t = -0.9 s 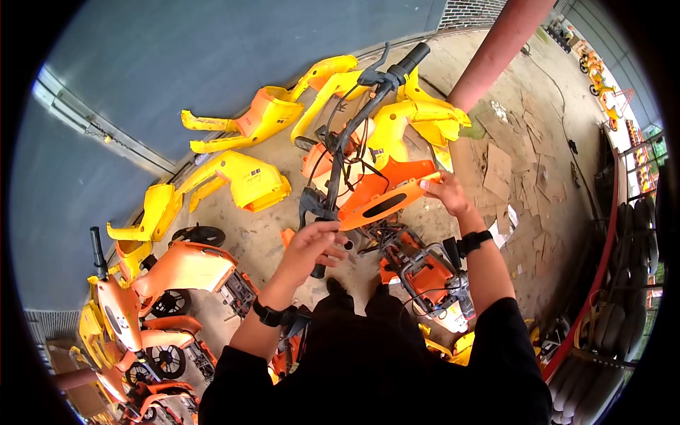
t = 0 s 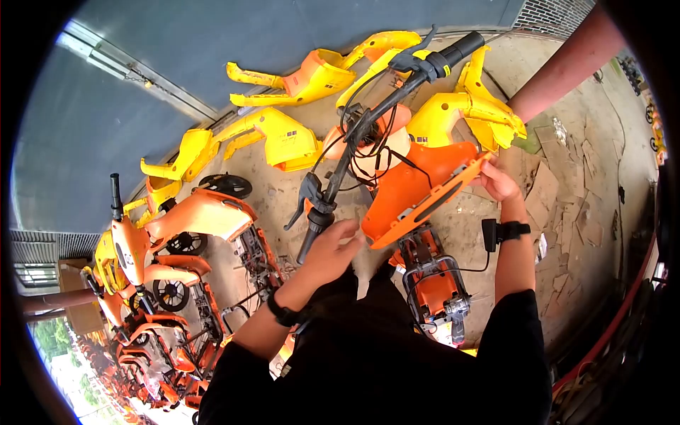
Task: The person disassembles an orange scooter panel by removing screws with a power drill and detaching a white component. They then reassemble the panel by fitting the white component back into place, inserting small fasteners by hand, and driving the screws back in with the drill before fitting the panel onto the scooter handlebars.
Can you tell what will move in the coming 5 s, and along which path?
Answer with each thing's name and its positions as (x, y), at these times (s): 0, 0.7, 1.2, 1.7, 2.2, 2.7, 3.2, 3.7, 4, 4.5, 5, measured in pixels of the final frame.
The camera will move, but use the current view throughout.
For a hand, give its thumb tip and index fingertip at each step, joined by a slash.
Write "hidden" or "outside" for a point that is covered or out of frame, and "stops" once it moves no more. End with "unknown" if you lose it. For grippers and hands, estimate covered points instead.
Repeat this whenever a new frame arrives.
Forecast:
orange handlebar cover panel with black oval: (423, 195) (430, 195) (395, 161) (383, 149) (385, 154) (385, 146) (384, 137) (385, 136) (383, 137) (386, 142) (379, 135)
left hand: (361, 239)/(353, 220) (366, 148)/(379, 146) (372, 166)/(363, 163) (359, 206)/(315, 169) (346, 217)/(323, 185) (345, 191)/(324, 163) (354, 191)/(331, 159) (358, 196)/(334, 165) (356, 192)/(329, 161) (361, 199)/(329, 161) (358, 193)/(316, 155)
right hand: (484, 161)/(473, 156) (484, 163)/(474, 160) (440, 116)/(431, 119) (427, 90)/(421, 98) (438, 103)/(424, 105) (438, 98)/(426, 103) (426, 86)/(421, 96) (417, 99)/(427, 87) (409, 107)/(410, 96) (411, 115)/(411, 106) (401, 108)/(405, 100)

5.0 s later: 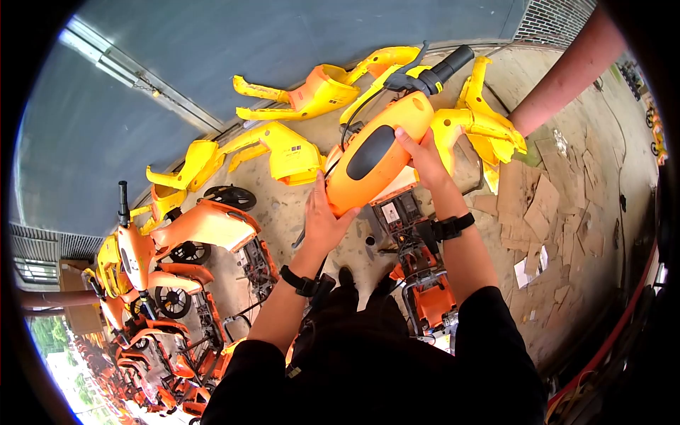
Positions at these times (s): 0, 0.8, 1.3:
right hand: (398, 129)/(402, 121) (387, 154)/(395, 139) (403, 160)/(408, 149)

